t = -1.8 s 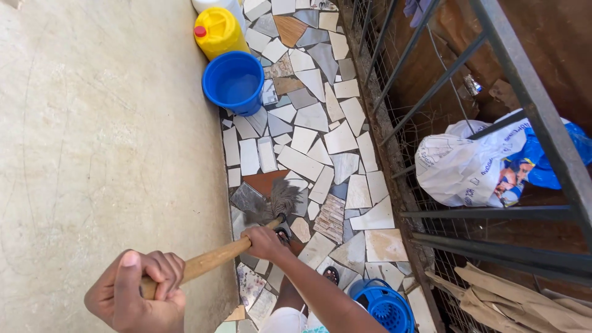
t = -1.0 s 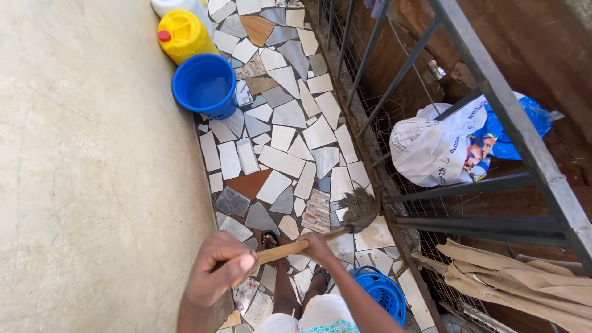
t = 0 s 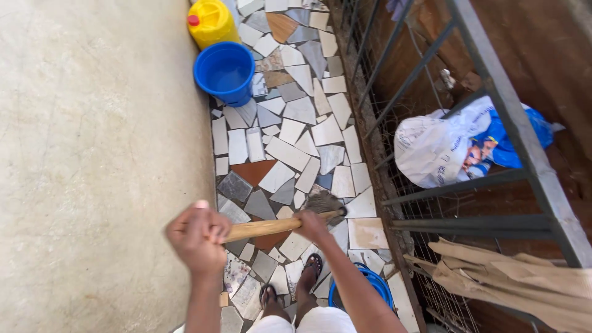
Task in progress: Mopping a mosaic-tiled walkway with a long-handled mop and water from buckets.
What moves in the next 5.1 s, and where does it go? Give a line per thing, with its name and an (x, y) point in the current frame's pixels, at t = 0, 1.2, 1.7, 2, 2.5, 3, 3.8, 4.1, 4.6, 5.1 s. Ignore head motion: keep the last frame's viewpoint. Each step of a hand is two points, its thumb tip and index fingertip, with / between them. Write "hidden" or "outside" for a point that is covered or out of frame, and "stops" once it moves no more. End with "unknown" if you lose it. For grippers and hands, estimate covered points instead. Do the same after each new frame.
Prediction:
wooden-handled string mop: (282, 225) (232, 295) (300, 273) (268, 313) outside (282, 332) outside outside outside outside
left hand: (203, 208)/(203, 236) outside (249, 294)/(242, 328) outside outside outside outside outside outside outside
right hand: (294, 230)/(293, 219) (244, 277)/(245, 270) (304, 249)/(312, 246) (265, 289)/(274, 286) outside (296, 299)/(297, 294) (209, 329)/(210, 322) outside outside outside

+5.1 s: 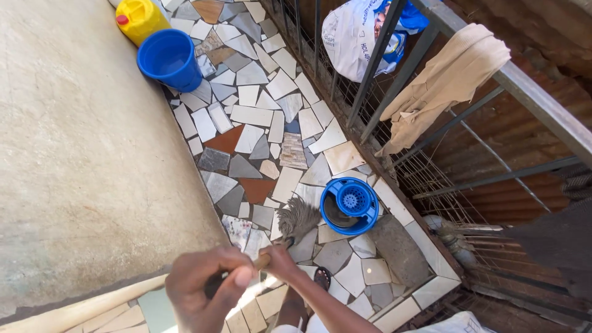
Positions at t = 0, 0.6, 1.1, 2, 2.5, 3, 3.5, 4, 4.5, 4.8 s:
wooden-handled string mop: (263, 262) (144, 240) outside (401, 199) (385, 255) (433, 251) (326, 328) outside outside outside
blue mop bucket with wringer: (349, 206) (349, 206) (349, 206) (349, 206) (349, 206) (354, 257) outside outside outside outside
left hand: (248, 276)/(250, 279) (180, 265)/(172, 280) unknown
right hand: (259, 269)/(263, 264) (183, 299)/(190, 296) outside/(215, 277) (338, 218)/(352, 195) (370, 233)/(363, 233) (346, 245)/(359, 234) (306, 291)/(317, 270) outside outside outside

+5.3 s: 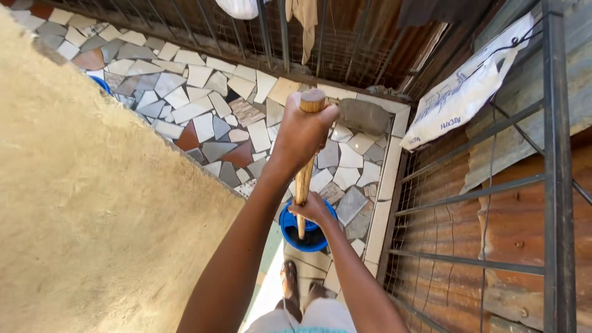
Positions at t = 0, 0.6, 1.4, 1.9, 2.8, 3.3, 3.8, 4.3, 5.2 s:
wooden-handled string mop: (303, 180) (331, 248) (296, 211) (300, 190) (279, 236) (307, 189) (311, 225) (334, 259) (306, 230)
blue mop bucket with wringer: (307, 228) (344, 319) (315, 228) (315, 189) (335, 238) (370, 190) (362, 193) (371, 210) (344, 203)
left hand: (336, 112)/(327, 124) (392, 189)/(378, 206) (313, 166)/(304, 184) (311, 125)/(304, 140) (317, 223)/(309, 233) (336, 162)/(325, 168) (344, 180)/(345, 197) (362, 214)/(380, 241) (328, 188)/(347, 211)
right hand: (289, 212)/(294, 211) (309, 245)/(313, 234) (287, 227)/(291, 228) (293, 216)/(288, 210) (314, 251)/(308, 253) (366, 277)/(358, 282) (330, 246)/(322, 253) (346, 256)/(339, 262) (315, 244)/(309, 249)

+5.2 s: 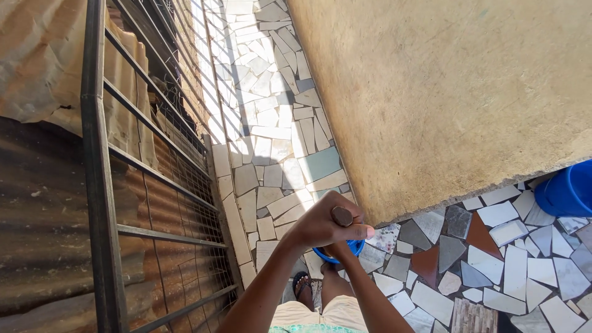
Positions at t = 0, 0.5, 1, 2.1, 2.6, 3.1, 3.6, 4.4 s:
wooden-handled string mop: (340, 216) (346, 203) (313, 152) (246, 34) (255, 4) outside outside outside
blue mop bucket with wringer: (339, 248) (313, 191) (281, 133) (263, 32) outside outside outside outside
left hand: (372, 236)/(338, 233) (378, 217)/(360, 220) (338, 145)/(321, 146) outside outside outside outside outside
right hand: (316, 227)/(317, 220) (310, 212)/(314, 198) (281, 165)/(283, 156) (241, 86)/(243, 87) (233, 18)/(233, 19) (195, 0)/(198, 1) outside outside

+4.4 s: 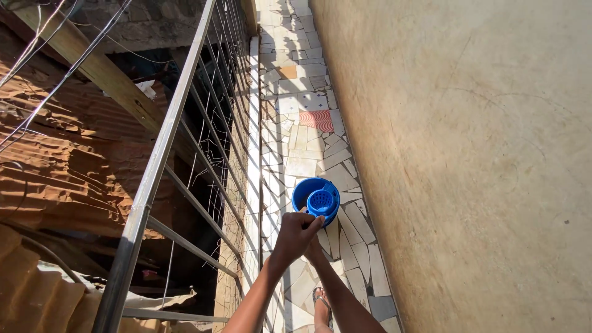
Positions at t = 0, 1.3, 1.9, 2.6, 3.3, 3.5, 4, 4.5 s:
wooden-handled string mop: (303, 213) (294, 96) (289, 62) (286, 29) outside outside outside outside
blue mop bucket with wringer: (315, 201) (312, 159) (300, 94) (301, 76) (296, 81) stops
left hand: (322, 217)/(305, 233) (303, 56)/(290, 74) (294, 38)/(289, 50) outside/(288, 3) outside outside outside outside
right hand: (296, 228)/(295, 221) (280, 134)/(285, 126) (281, 91)/(286, 87) (288, 45)/(287, 46) outside outside outside outside

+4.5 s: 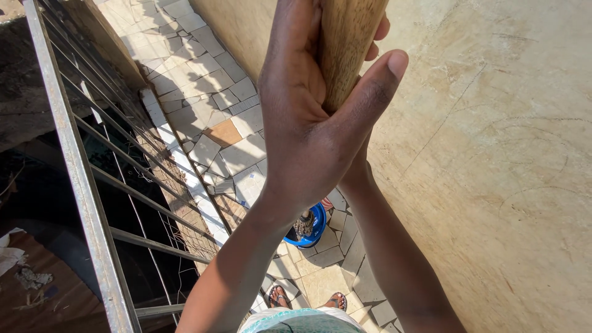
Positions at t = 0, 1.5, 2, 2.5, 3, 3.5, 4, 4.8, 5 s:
wooden-handled string mop: (340, 79) (332, 124) (325, 123) (318, 28) (331, 41) (319, 54) (348, 69) (325, 107) (330, 87)
left hand: (388, 57)/(349, 9) (382, 72)/(366, 76) (364, 42)/(347, 68) outside/(342, 25) (352, 20)/(336, 38) (336, 34)/(321, 46) (365, 38)/(341, 37) outside outside
right hand: (337, 80)/(300, 58) (301, 141)/(307, 138) (302, 141)/(307, 135) (285, 119)/(287, 104) (293, 116)/(301, 124) (287, 118)/(290, 125) (294, 144)/(301, 137) (301, 51)/(290, 33) (312, 97)/(315, 98)

